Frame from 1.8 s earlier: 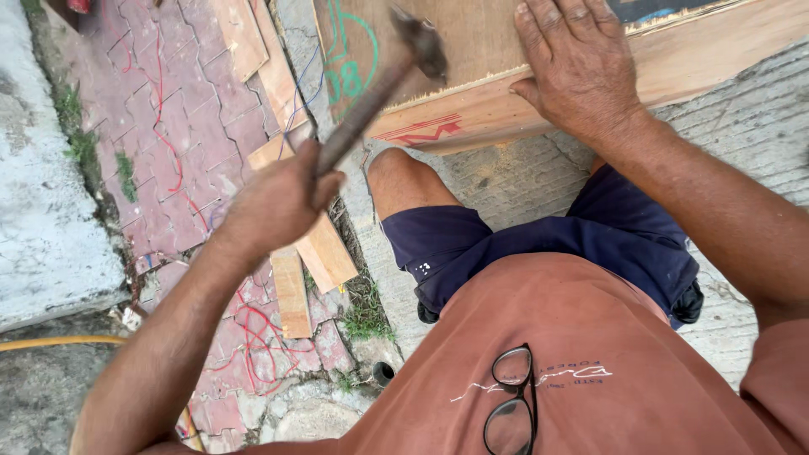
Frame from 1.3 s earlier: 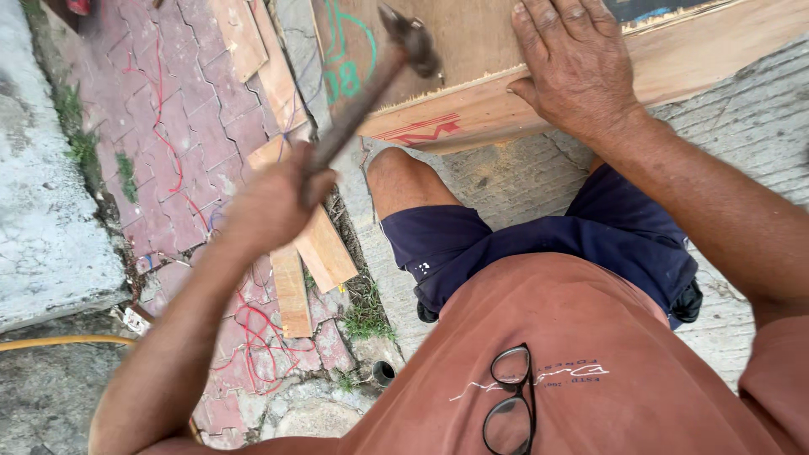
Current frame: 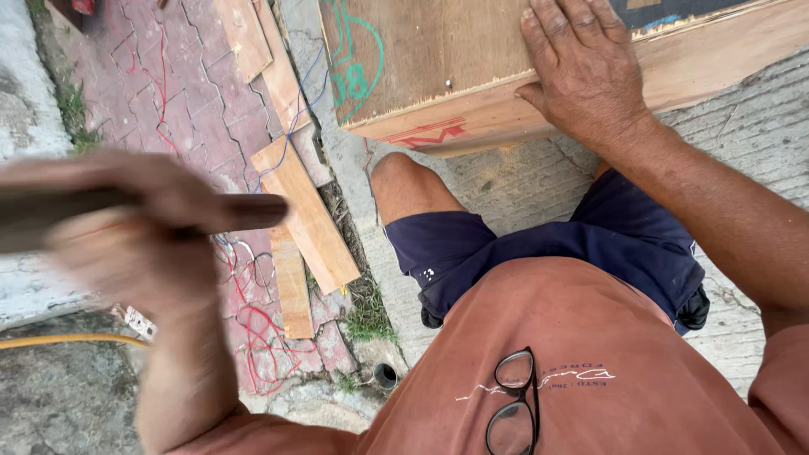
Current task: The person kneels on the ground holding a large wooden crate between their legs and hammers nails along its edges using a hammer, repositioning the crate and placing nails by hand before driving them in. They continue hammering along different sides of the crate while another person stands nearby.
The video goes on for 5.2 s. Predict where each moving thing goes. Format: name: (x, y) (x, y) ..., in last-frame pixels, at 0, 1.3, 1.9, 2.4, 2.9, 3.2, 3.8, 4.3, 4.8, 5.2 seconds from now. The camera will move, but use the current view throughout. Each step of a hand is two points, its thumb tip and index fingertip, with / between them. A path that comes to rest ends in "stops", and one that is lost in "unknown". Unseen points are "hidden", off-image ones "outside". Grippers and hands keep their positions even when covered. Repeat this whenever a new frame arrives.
wooden-handled hammer: (57, 212) (296, 87) (389, 116) (408, 134) (407, 145) (411, 141) (412, 140) (410, 141) (410, 142) (426, 135)
steel nail: hidden hidden hidden hidden hidden (597, 16) (592, 13) (588, 10) (588, 9) (576, 16)
left hand: (236, 184)/(250, 202) (330, 175)/(315, 154) (391, 147)/(384, 151) (417, 167)/(419, 180) (406, 192)/(426, 170) (418, 190)/(434, 172) (422, 188)/(437, 172) (422, 186)/(437, 172) (415, 185)/(436, 170) (433, 172)/(447, 154)
right hand: (520, 92)/(535, 21) (526, 87)/(540, 16) (532, 11)/outside unknown

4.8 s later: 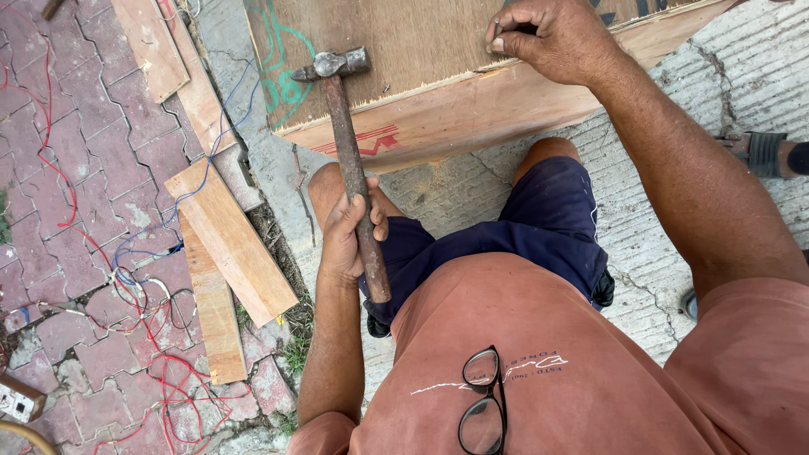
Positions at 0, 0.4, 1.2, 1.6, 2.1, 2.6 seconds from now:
wooden-handled hammer: (348, 152) (364, 143) (418, 118) (396, 130) (398, 140) (396, 139)
steel nail: (497, 34) (487, 40) (489, 52) stops
left hand: (355, 194)/(375, 179) (373, 178)/(384, 162) (400, 174)/(405, 139) (397, 174)/(401, 151) (402, 181)/(390, 146) (400, 183)/(387, 152)
right hand: (494, 43)/(495, 40) (490, 49)/(490, 44) (489, 52)/(491, 43) (526, 74)/(520, 25) (581, 56)/outside (615, 53)/(622, 16)

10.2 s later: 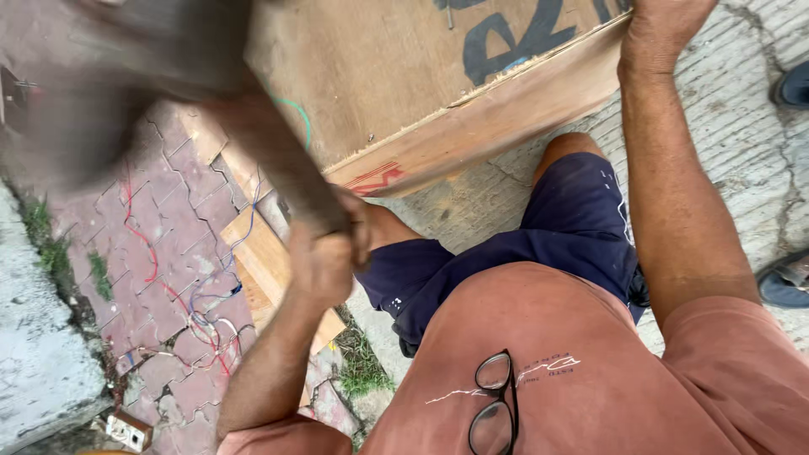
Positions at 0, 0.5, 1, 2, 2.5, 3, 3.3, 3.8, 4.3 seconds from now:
wooden-handled hammer: (259, 133) (390, 179) (383, 191) (358, 209) (364, 182) (448, 92) (451, 98) (464, 84) (436, 86)
steel nail: (449, 15) (449, 15) (480, 22) (545, 36) (542, 30) (533, 33) (531, 41) stops
left hand: (365, 215)/(366, 230) (396, 210)/(411, 212) (388, 220)/(413, 224) (361, 238)/(387, 243) (369, 229)/(377, 223) (439, 132)/(424, 132) (448, 125)/(428, 126) (458, 129)/(440, 127) (427, 129)/(413, 126)

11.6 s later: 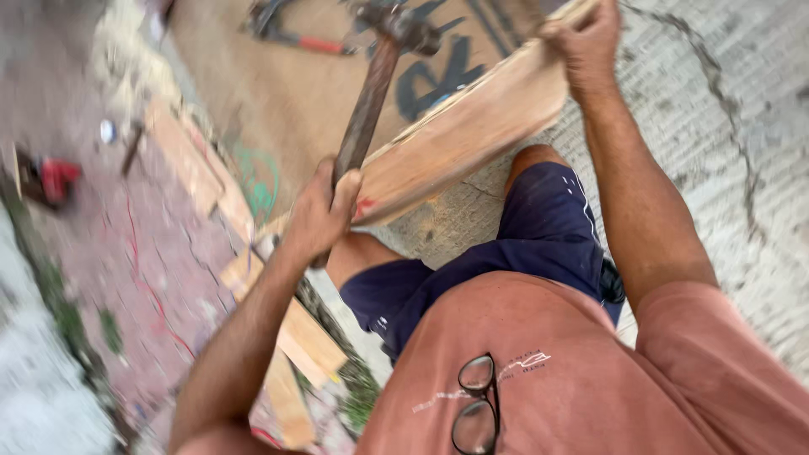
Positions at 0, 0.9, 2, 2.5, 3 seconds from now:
wooden-handled hammer: (364, 116) (370, 211) (352, 182) stops
left hand: (352, 177)/(342, 179) (381, 254)/(395, 248) (359, 213)/(372, 204) (364, 252)/(377, 229) (358, 254)/(378, 233)
right hand: (545, 21)/outside outside (486, 75)/(486, 51) outside outside

